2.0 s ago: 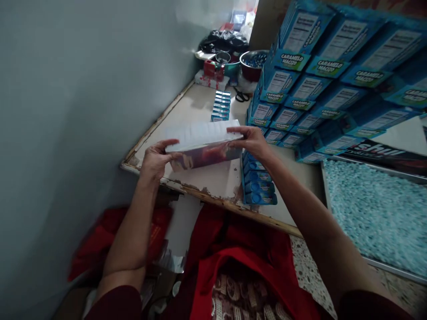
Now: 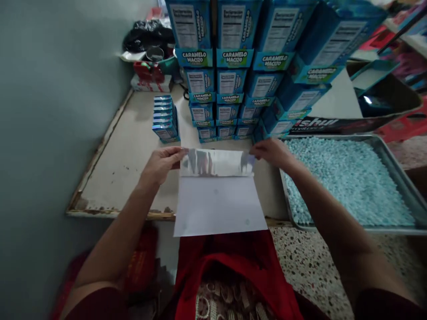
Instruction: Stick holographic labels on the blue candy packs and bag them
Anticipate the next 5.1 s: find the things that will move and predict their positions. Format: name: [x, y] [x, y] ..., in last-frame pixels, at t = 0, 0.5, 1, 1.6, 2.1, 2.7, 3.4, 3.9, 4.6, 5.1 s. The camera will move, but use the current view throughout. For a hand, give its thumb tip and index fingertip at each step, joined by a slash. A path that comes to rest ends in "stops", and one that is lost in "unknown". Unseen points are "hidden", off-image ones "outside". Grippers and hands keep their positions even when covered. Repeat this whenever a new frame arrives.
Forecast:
white sheet of holographic labels: [219, 191] [239, 178] [248, 185] [246, 186] [248, 174] stops
holographic label strip: hidden hidden hidden hidden hidden [194, 154] [199, 155] [204, 158] [203, 155] [203, 155]
holographic label strip: hidden hidden hidden hidden hidden [208, 169] [207, 169] [214, 169] [199, 159] [201, 164]
left hand: [191, 151]/[188, 151] [206, 155]/[205, 165] unknown
right hand: [247, 150]/[251, 152] [201, 164]/[196, 160] [232, 168]/[221, 156] [213, 177]/[207, 167] [233, 173]/[235, 182] [195, 148]/[200, 156] [205, 150]/[209, 156] [209, 154]/[219, 153] [200, 149]/[213, 148] [210, 162]/[212, 154]

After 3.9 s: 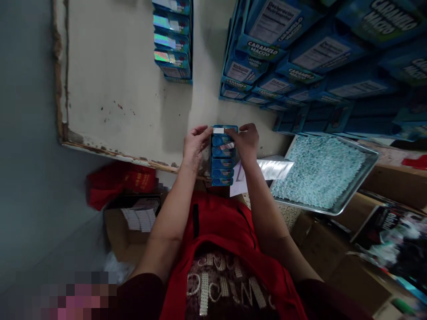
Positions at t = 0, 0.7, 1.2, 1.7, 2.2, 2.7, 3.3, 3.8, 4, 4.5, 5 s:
white sheet of holographic labels: [262, 173] [262, 173] [262, 173] [262, 173] [255, 180] [258, 168] [259, 168] [263, 156] stops
holographic label strip: [227, 147] [220, 145] [216, 142] [220, 142] stops
holographic label strip: hidden hidden hidden hidden hidden hidden hidden [259, 168] [236, 166] [218, 153] [219, 152]
holographic label strip: hidden hidden hidden hidden hidden hidden hidden [283, 209] [258, 196] [223, 168] [226, 164]
left hand: [214, 126]/[207, 127] [214, 143]/[209, 148] [209, 138]/[205, 144] [207, 137]/[197, 137] [251, 161]/[251, 164] [247, 152]/[248, 155] [249, 151]/[247, 156] [237, 143]/[242, 146] [230, 159]/[228, 161] [210, 150]/[208, 152] [209, 145]/[200, 151]
right hand: [227, 128]/[238, 129] [224, 135]/[238, 133] [226, 141]/[232, 134] [239, 138]/[246, 136] [259, 166]/[256, 156] [254, 175]/[248, 170] [253, 165]/[250, 158] [269, 180]/[267, 180] [247, 171]/[248, 172] [225, 150]/[226, 152] [228, 145]/[240, 150]

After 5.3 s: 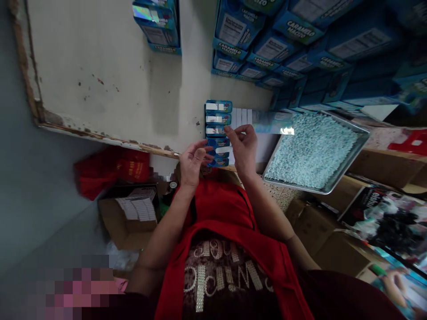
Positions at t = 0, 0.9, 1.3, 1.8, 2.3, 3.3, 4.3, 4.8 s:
white sheet of holographic labels: [260, 133] [260, 133] [260, 133] [257, 137] [252, 138] [256, 134] stops
holographic label strip: [223, 150] [210, 145] [213, 144] hidden hidden [213, 143] stops
holographic label strip: hidden hidden hidden hidden hidden [231, 171] [211, 153] [215, 153]
left hand: [204, 145]/[206, 144] [204, 141]/[198, 146] [209, 140]/[201, 144] [247, 122]/[250, 108] [245, 117]/[246, 112] [229, 169]/[221, 168] [204, 151]/[201, 152] [203, 148]/[194, 150]
right hand: [225, 125]/[237, 135] [218, 141]/[225, 136] [220, 140]/[232, 137] [264, 138]/[262, 135] [256, 125]/[251, 110] [243, 177]/[242, 178] [218, 151]/[219, 155] [222, 150]/[234, 152]

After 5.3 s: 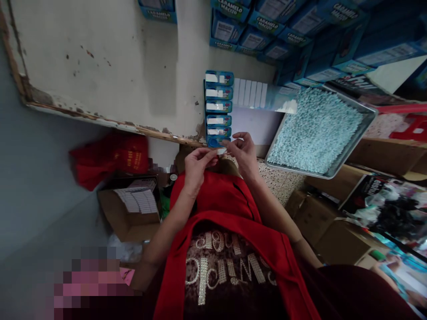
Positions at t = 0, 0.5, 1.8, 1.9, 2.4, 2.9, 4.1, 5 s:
white sheet of holographic labels: [259, 110] [259, 110] [259, 110] [259, 110] [259, 110] [259, 110] [256, 120] [248, 122]
tray of six blue candy packs: [219, 109] [219, 109] [213, 108] [199, 105] [182, 89] [186, 85] [184, 81] [184, 81]
holographic label strip: [221, 151] [212, 144] hidden hidden [186, 121] [186, 121] [186, 121] hidden
left hand: [218, 150]/[211, 152] [207, 139]/[203, 143] unknown
right hand: [225, 139]/[233, 139] [219, 139]/[230, 139] [207, 123]/[221, 105] [197, 120]/[210, 102] [181, 103]/[190, 76] [202, 118]/[202, 104] [293, 104]/[279, 102] [300, 74]/[288, 54]

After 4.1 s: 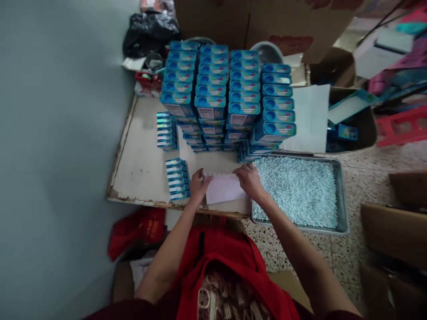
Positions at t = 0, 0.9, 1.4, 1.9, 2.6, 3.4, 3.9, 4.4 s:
white sheet of holographic labels: [225, 186] [215, 190] [218, 201] [214, 195] [209, 185] stops
holographic label strip: hidden hidden hidden [209, 181] [128, 54] [170, 39] [175, 45] [179, 48]
holographic label strip: hidden hidden hidden hidden [167, 101] [194, 66] [200, 65] [204, 53]
left hand: [211, 177]/[203, 169] [210, 181]/[213, 179] [211, 187]/[215, 183] [214, 179]/[212, 175] [134, 65]/[143, 78] [169, 35]/[165, 45] [173, 43]/[171, 54] [164, 52]/[157, 59]
right hand: [238, 175]/[232, 174] [220, 167]/[213, 160] [221, 183]/[213, 179] [215, 179]/[215, 180] [132, 50]/[158, 70] [185, 42]/[190, 46] [187, 47]/[194, 48] [186, 19]/[196, 32]

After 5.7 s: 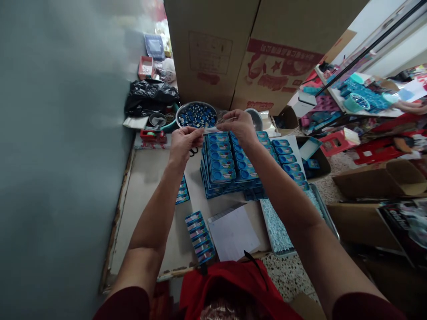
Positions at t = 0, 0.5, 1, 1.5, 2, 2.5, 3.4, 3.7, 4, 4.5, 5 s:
white sheet of holographic labels: [234, 232] [234, 232] [234, 232] [239, 231] [237, 233] [240, 239] [239, 237] [239, 238] [240, 236] [237, 232] [237, 232]
holographic label strip: hidden hidden hidden hidden hidden hidden hidden hidden [251, 219] [264, 217] [249, 195]
holographic label strip: hidden hidden hidden hidden hidden hidden hidden hidden hidden [285, 235] [267, 213]
left hand: [207, 127]/[200, 132] [206, 136]/[202, 138] [196, 147]/[192, 151] [233, 209]/[229, 206] [235, 216]/[234, 215] [244, 217]/[242, 222] [243, 216]/[239, 219] [241, 216]/[237, 219] [237, 214]/[235, 215] [252, 207]/[256, 211] [243, 191]/[237, 192]
right hand: [216, 128]/[222, 119] [218, 134]/[221, 129] [226, 130]/[225, 131] [254, 224]/[254, 228] [254, 222]/[249, 218] [248, 222]/[241, 213] [251, 222]/[245, 220] [251, 228]/[246, 226] [254, 230]/[253, 229] [278, 223]/[273, 222] [257, 193]/[257, 197]

